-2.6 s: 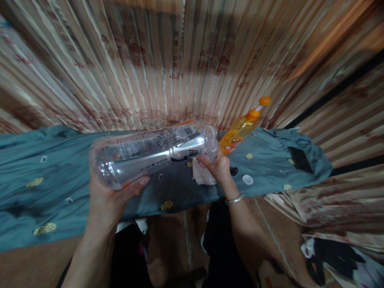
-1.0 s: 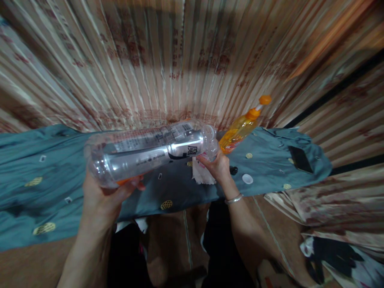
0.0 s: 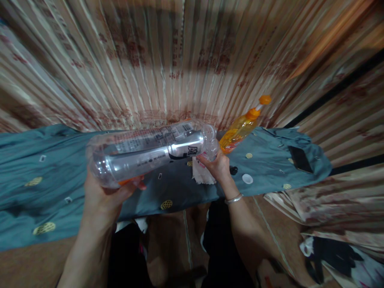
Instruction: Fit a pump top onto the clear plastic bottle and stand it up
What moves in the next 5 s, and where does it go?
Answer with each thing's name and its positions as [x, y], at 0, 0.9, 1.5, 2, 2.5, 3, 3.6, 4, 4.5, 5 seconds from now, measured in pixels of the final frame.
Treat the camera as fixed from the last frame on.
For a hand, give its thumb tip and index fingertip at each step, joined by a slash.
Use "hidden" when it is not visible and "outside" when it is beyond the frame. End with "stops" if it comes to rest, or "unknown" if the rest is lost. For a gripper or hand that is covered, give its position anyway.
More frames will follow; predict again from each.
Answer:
left hand: [146, 179]/[117, 145] [147, 181]/[122, 151] [146, 182]/[117, 143] [141, 179]/[119, 146] [137, 177]/[124, 155] [140, 175]/[130, 153] [141, 175]/[129, 149] [140, 175]/[126, 148] [139, 177]/[123, 150] [139, 178]/[123, 151]

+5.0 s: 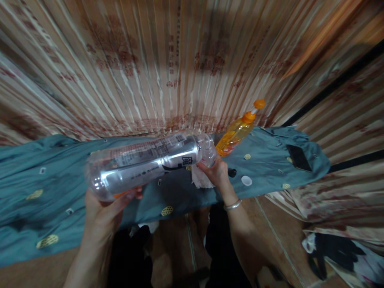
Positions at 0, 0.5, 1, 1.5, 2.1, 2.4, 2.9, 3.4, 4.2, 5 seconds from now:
left hand: [138, 191]/[121, 164] [138, 191]/[121, 163] [139, 191]/[113, 162] [140, 190]/[112, 161] [139, 189]/[112, 161] [139, 189]/[110, 161] [140, 190]/[115, 162] stops

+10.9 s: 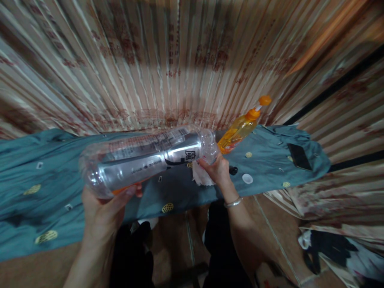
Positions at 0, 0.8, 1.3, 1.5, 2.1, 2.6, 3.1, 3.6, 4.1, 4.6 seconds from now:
clear plastic bottle with silver label: [149, 159] [149, 159] [151, 160] [151, 161] [155, 161] stops
left hand: [141, 183]/[118, 152] [139, 186]/[121, 159] [142, 189]/[116, 159] [140, 189]/[121, 163] [139, 189]/[115, 161] [139, 189]/[110, 158] stops

